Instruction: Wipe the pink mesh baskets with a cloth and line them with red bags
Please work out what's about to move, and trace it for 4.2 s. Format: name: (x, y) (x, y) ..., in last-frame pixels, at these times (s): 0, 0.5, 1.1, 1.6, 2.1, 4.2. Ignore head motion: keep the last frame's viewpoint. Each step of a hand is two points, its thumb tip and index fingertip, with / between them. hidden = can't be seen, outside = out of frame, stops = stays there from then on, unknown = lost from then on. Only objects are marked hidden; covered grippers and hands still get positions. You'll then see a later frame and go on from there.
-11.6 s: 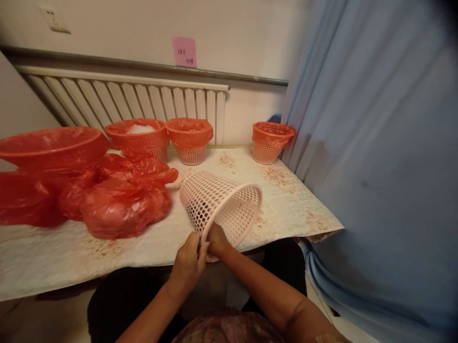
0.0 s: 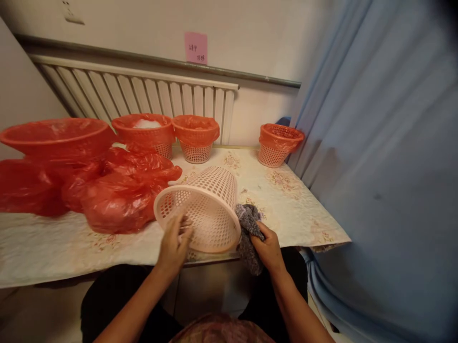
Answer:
pink mesh basket: (202, 209) (199, 206) (222, 206) (228, 206) (222, 212) (228, 210)
gray cleaning cloth: (248, 235) (240, 256) (259, 201) (218, 192) (214, 181) (217, 189)
left hand: (190, 227)/(185, 211) (217, 223)/(219, 223) (219, 225)/(223, 215) (216, 222)/(221, 213) (216, 235)/(224, 230) (237, 243)/(239, 223)
right hand: (252, 234)/(245, 226) (247, 246)/(239, 240) (260, 202)/(257, 197) (223, 209)/(215, 207) (215, 181)/(212, 184) (223, 199)/(213, 200)

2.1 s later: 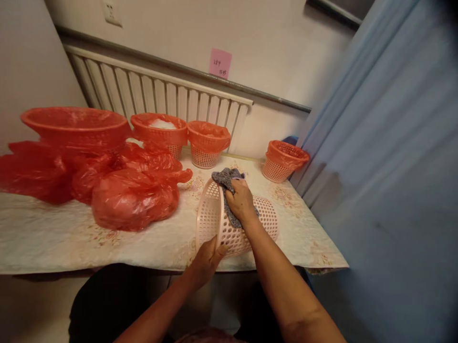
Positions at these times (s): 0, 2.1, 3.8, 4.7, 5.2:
gray cleaning cloth: (229, 189) (235, 197) (231, 200) (277, 217) (250, 226)
left hand: (229, 244)/(234, 239) (249, 254)/(250, 233) unknown
right hand: (230, 189)/(227, 191) (239, 208)/(230, 208) (235, 219)/(231, 224) (283, 223)/(277, 219) (251, 239)/(247, 229)

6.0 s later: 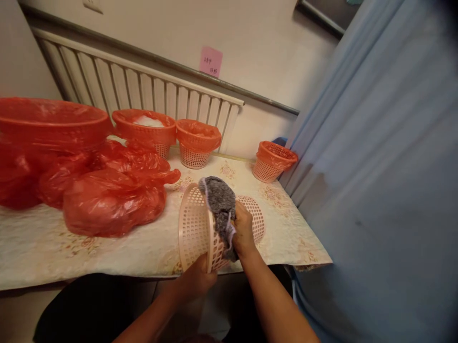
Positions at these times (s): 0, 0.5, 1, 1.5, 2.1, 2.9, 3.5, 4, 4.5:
gray cleaning cloth: (221, 210) (259, 220) (207, 222) (206, 209) (255, 204) (213, 210) (218, 212) (261, 212) (223, 216)
left hand: (217, 273)/(231, 257) (219, 279)/(239, 263) unknown
right hand: (229, 213)/(223, 214) (263, 226)/(258, 218) (211, 243)/(211, 218) (215, 219)/(208, 215) (260, 205)/(254, 203) (221, 222)/(215, 212) (231, 218)/(222, 213) (266, 216)/(262, 210) (230, 227)/(223, 219)

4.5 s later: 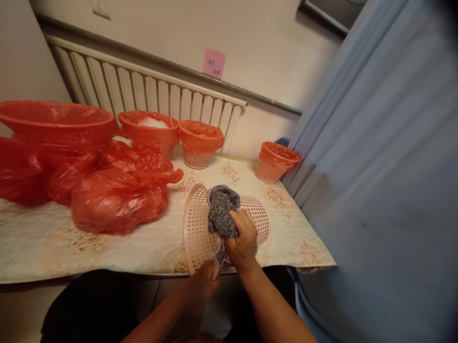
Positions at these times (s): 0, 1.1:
gray cleaning cloth: (223, 215) (275, 231)
right hand: (231, 226)/(224, 218) (283, 226)/(280, 223)

